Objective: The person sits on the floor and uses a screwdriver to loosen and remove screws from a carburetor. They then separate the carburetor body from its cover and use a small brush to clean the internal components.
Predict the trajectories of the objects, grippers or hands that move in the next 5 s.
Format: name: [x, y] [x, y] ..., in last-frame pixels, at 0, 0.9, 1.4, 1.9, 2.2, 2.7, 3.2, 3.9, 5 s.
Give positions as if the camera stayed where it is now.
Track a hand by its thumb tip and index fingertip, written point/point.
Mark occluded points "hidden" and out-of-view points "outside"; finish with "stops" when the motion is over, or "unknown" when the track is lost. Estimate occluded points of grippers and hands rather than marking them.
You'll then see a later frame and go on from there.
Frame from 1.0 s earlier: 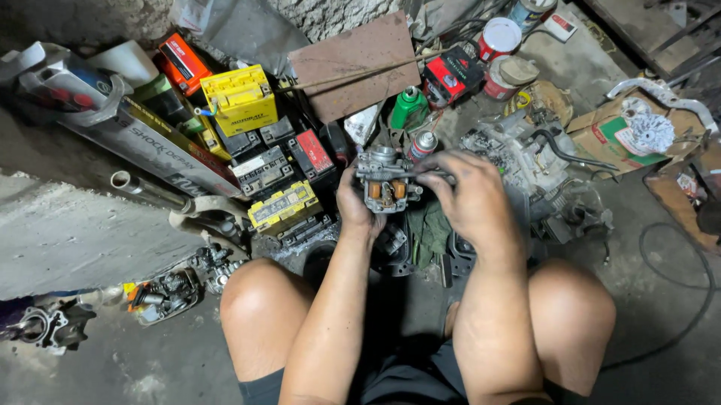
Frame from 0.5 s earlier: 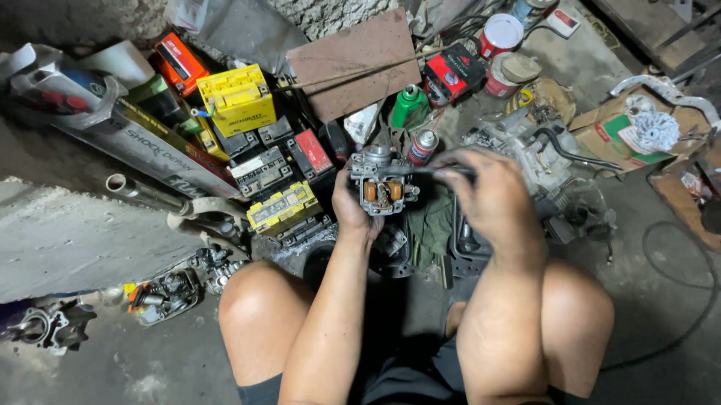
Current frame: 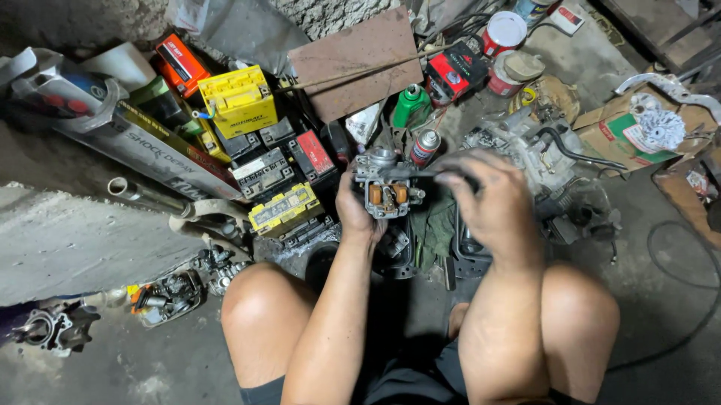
small dark-handled brush: [435, 172] [431, 167] [420, 166] [437, 174] [444, 176] [458, 178] [463, 184] [470, 183] [432, 209]
left hand: [363, 161]/[369, 149] [364, 159]/[376, 139] [361, 164]/[378, 144] [362, 165]/[380, 146] [365, 167]/[384, 146] [371, 164]/[391, 143] [369, 157]/[379, 148] [372, 150]/[384, 151] [355, 152]/[366, 148]
right hand: [439, 170]/[433, 166] [434, 169]/[429, 161] [421, 170]/[416, 163] [442, 176]/[435, 170] [448, 176]/[440, 171] [463, 176]/[457, 172] [465, 183]/[462, 178] [478, 185]/[470, 175] [435, 213]/[426, 207]

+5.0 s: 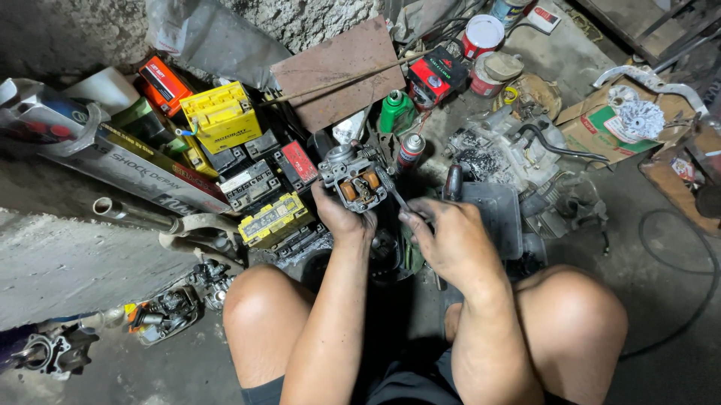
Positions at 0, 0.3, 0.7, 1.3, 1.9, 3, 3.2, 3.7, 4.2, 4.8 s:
metal carburetor with orange floats: [355, 181] [353, 180] [346, 178] [349, 178] [350, 180] [354, 182] [357, 180] [358, 179] [360, 178] [385, 175]
small dark-handled brush: [408, 210] [413, 213] [405, 209] [411, 217] [403, 225] [406, 224] [407, 213] [402, 215] [422, 210] [417, 186]
left hand: [330, 159]/[342, 155] [324, 159]/[336, 155] [321, 166]/[329, 162] [321, 166]/[331, 161] [324, 160]/[333, 157] [324, 154]/[336, 150] [328, 163]/[340, 161] [333, 154]/[345, 153] [333, 166]/[340, 162] [345, 171]/[354, 161]
right hand: [411, 215]/[402, 208] [423, 224]/[414, 218] [411, 216]/[403, 209] [423, 226]/[415, 219] [412, 232]/[402, 228] [414, 228]/[403, 229] [415, 219]/[405, 217] [411, 217]/[405, 210] [432, 215]/[424, 210] [365, 197]/[415, 163]

